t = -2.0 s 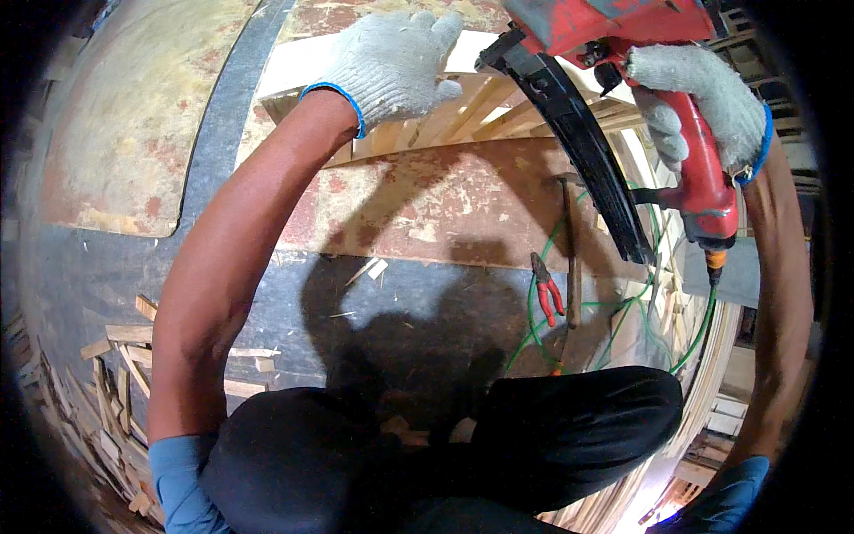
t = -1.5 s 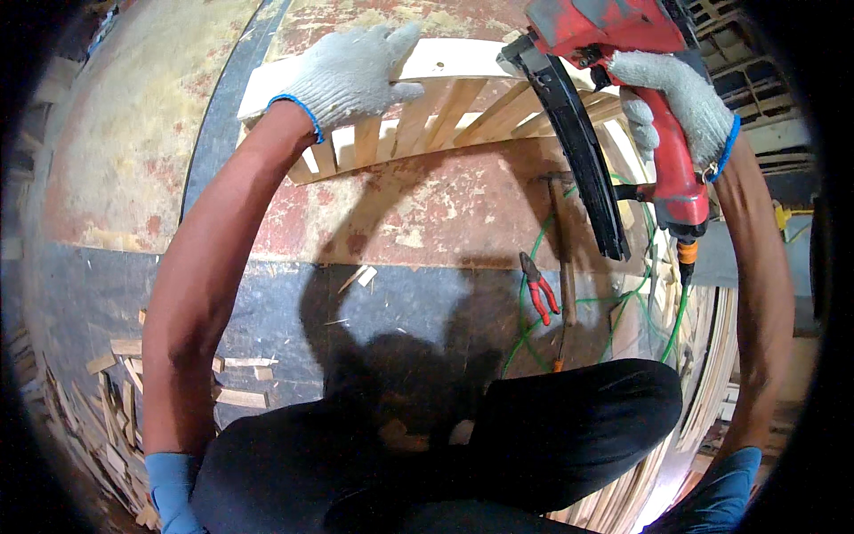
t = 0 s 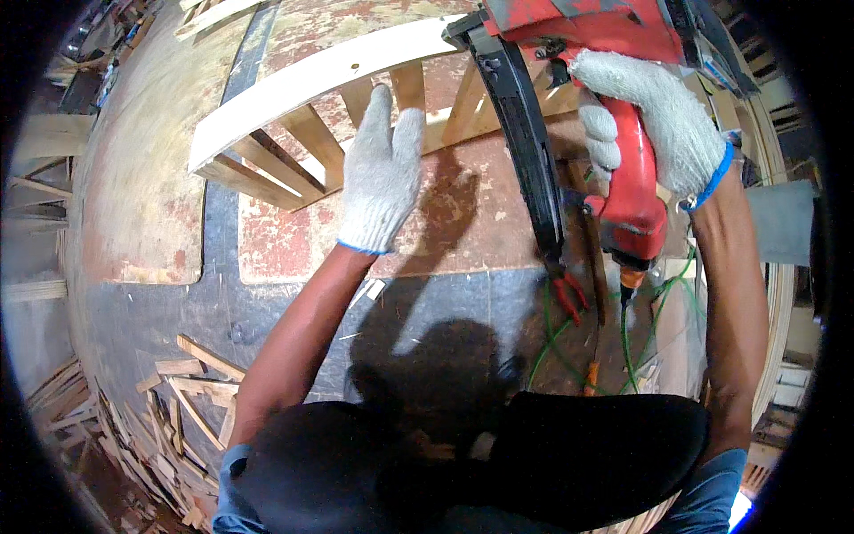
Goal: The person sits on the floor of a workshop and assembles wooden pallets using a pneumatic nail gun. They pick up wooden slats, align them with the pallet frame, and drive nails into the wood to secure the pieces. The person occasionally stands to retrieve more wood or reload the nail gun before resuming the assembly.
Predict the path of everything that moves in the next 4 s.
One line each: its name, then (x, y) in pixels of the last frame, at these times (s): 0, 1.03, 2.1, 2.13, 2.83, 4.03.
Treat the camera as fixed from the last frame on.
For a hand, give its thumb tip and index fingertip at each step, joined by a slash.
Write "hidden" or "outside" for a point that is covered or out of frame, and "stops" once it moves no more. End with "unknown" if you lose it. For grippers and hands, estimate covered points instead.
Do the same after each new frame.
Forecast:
red pneumatic nail gun: (594, 87) (613, 110) (459, 159) (452, 159) (502, 272) (502, 292)
slatted wooden pallet frame: (407, 100) (407, 100) (408, 82) (402, 82) (423, 95) (422, 108)
left hand: (417, 115)/(394, 96) (417, 123)/(394, 112) (346, 53)/(339, 27) (350, 54)/(343, 27) (398, 75)/(387, 22) (415, 74)/(412, 17)
right hand: (582, 66)/(583, 89) (574, 123)/(561, 134) (476, 177)/(476, 146) (477, 181)/(477, 148) (510, 290)/(514, 269) (426, 109)/(429, 119)

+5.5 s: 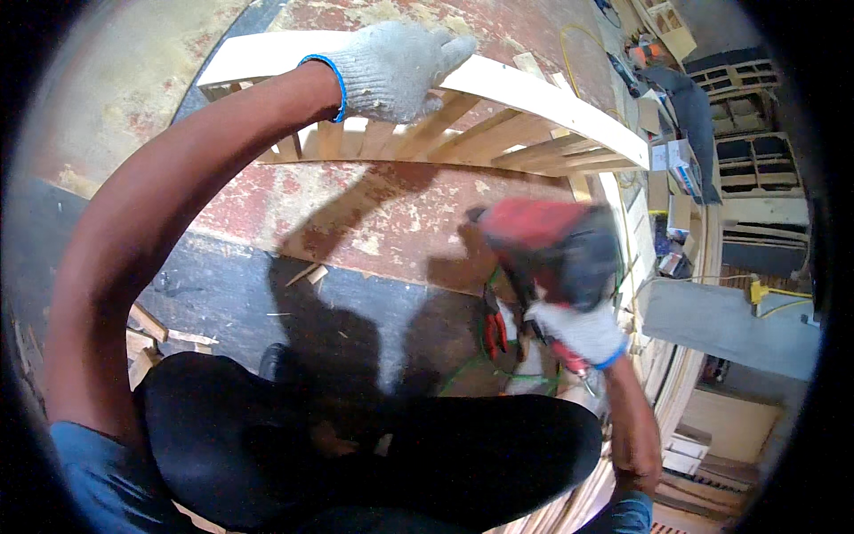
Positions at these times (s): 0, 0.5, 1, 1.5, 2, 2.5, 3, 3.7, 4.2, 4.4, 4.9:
red pneumatic nail gun: (550, 267) (631, 133) (631, 118) (616, 98) (641, 115) (611, 184) (544, 203) (542, 202) (622, 180) (619, 164) (618, 159)
left hand: (435, 89)/(465, 38) (443, 87)/(474, 35) (455, 87)/(482, 40) (451, 86)/(474, 45) (453, 92)/(473, 44) (410, 92)/(442, 36) (449, 88)/(462, 33) (449, 91)/(462, 38) (455, 90)/(465, 39) (458, 90)/(465, 37) (481, 97)/(464, 50)
right hand: (532, 311)/(538, 291) (671, 143)/(654, 178) (670, 142)/(653, 151) (660, 99)/(652, 136) (660, 121)/(662, 152) (603, 194)/(607, 219) (532, 217)/(519, 248) (538, 217)/(523, 245) (634, 207)/(616, 232) (627, 176)/(615, 202) (615, 179)/(597, 188)

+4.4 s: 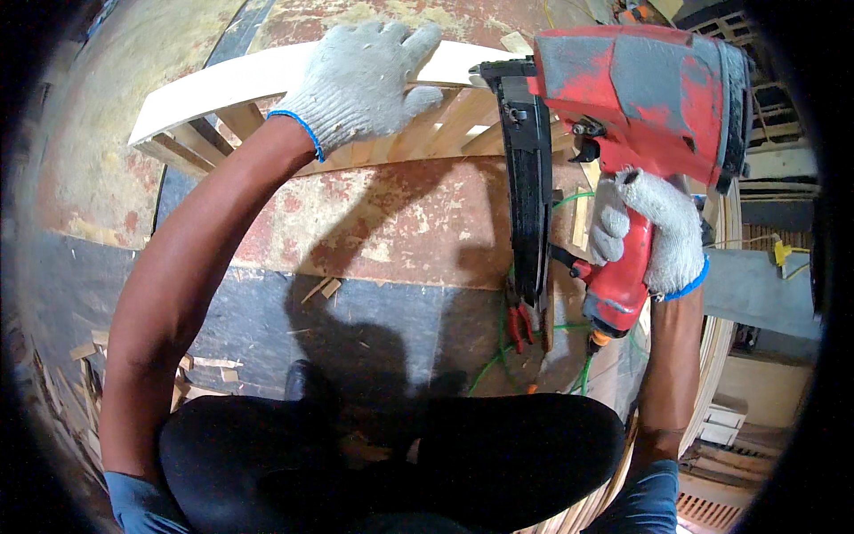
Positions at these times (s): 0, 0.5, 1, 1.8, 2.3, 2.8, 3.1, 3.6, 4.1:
red pneumatic nail gun: (617, 160) (611, 152) (613, 152) (631, 106) (637, 95) (628, 97) (620, 99) (634, 99) (641, 138)
slatted wooden pallet frame: (394, 123) (404, 115) (402, 116) (397, 115) (398, 114) (388, 119) (383, 121) (391, 120) (373, 120)
left hand: (431, 89)/(430, 28) (458, 91)/(431, 42) (449, 92)/(434, 44) (447, 92)/(434, 49) (453, 94)/(440, 46) (428, 92)/(439, 30) (429, 86)/(445, 31) (436, 85)/(447, 31) (363, 95)/(384, 32)
right hand: (628, 170)/(617, 198) (614, 175)/(595, 183) (619, 164)/(610, 188) (630, 95)/(626, 122) (627, 72)/(635, 116) (623, 72)/(642, 129) (621, 78)/(628, 122) (622, 76)/(647, 133) (640, 111)/(636, 138)

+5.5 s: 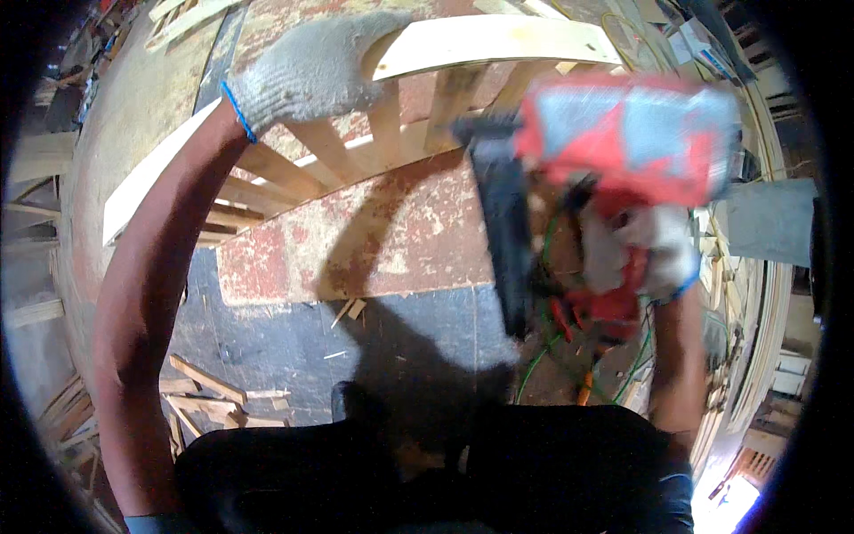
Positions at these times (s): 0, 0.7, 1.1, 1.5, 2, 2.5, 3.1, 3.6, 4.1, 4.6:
red pneumatic nail gun: (600, 187) (501, 252) (501, 252) (501, 252) (501, 252) (501, 252) (503, 245) (490, 240) (715, 167) (721, 99)
slatted wooden pallet frame: (350, 127) (377, 109) (357, 120) (355, 130) (354, 116) (381, 112) (374, 123) (374, 119) (380, 126) (384, 131)
left hand: (371, 87)/(402, 21) (370, 91)/(388, 16) (372, 100)/(382, 28) (374, 103)/(390, 33) (377, 97)/(383, 24) (366, 108)/(373, 23) (385, 97)/(414, 19) (381, 91)/(414, 19) (386, 97)/(414, 22) (399, 99)/(421, 22)
right hand: (616, 222)/(614, 236) (390, 157)/(416, 101) (384, 133)/(385, 130) (391, 137)/(393, 136) (468, 134)/(462, 117) (473, 64)/(447, 74) (517, 271)/(522, 270) (485, 254)/(480, 253) (730, 192)/(720, 208) (727, 106)/(727, 135)

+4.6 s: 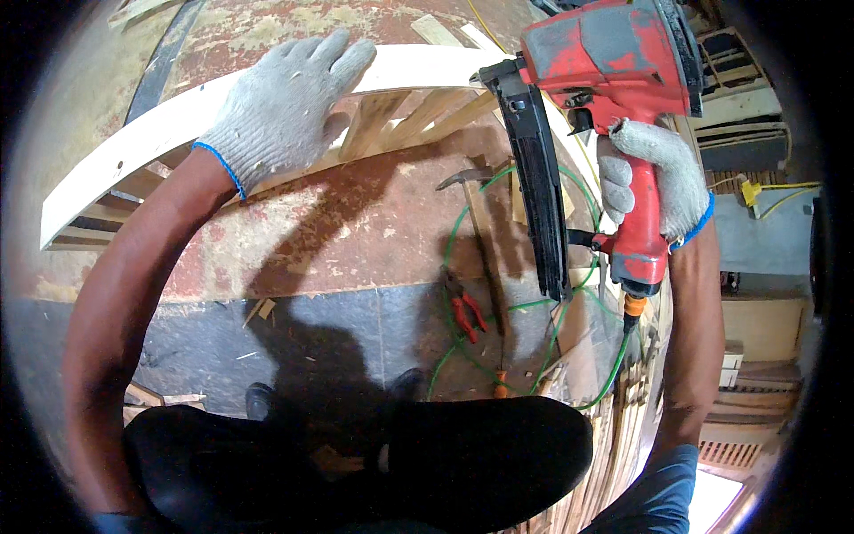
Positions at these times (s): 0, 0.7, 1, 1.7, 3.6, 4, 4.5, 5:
red pneumatic nail gun: (607, 113) (601, 105) (598, 113) (571, 102) (476, 61) (452, 53) (436, 42) (402, 214)
slatted wooden pallet frame: (314, 133) (308, 145) (309, 149) (286, 137) (242, 141) (238, 147) (237, 148) (220, 144)
left hand: (332, 107)/(365, 43) (337, 113)/(367, 48) (340, 114)/(372, 49) (343, 94)/(365, 29) (254, 43)/(235, 57) (256, 42)/(233, 64) (260, 47)/(240, 60) (242, 47)/(237, 53)
right hand: (617, 122)/(615, 145) (617, 94)/(619, 121) (611, 100)/(614, 127) (581, 84)/(582, 110) (493, 43)/(502, 77) (475, 33)/(487, 71) (455, 28)/(469, 61) (406, 226)/(418, 226)

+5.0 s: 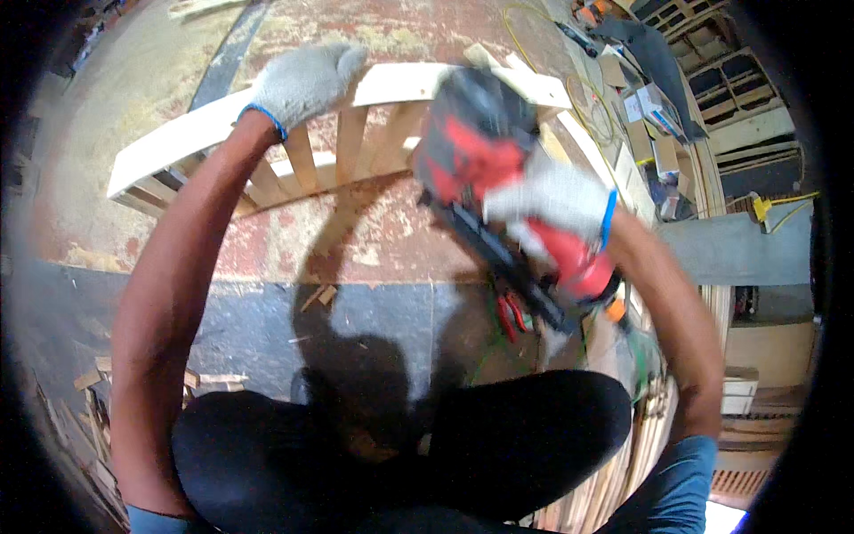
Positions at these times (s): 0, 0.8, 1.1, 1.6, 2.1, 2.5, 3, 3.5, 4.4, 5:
red pneumatic nail gun: (500, 194) (509, 299) (501, 292) stops
slatted wooden pallet frame: (334, 133) (372, 137) (365, 129) (364, 131) (367, 123) (362, 129) (361, 132) (369, 130) (360, 135) (356, 168)
wooden-handled claw hammer: (529, 257) (529, 257) (529, 257) (536, 240) (602, 225) (628, 168) (660, 136) (639, 160) (591, 301) (564, 306)
left hand: (369, 59)/(354, 63) (383, 96)/(415, 55) (384, 103)/(412, 53) (393, 114)/(435, 91) (387, 108)/(409, 53) (393, 108)/(412, 53) (397, 110)/(408, 50) (399, 106)/(415, 49) (380, 102)/(393, 54) (290, 256)/(302, 209)
right hand: (498, 207)/(502, 211) (511, 310)/(509, 307) (531, 301)/(533, 300) (530, 300)/(546, 289) (584, 287)/(585, 293) (616, 242)/(616, 251) (629, 213)/(630, 224) (614, 232)/(617, 245) (564, 337)/(564, 348) (546, 349)/(557, 341)

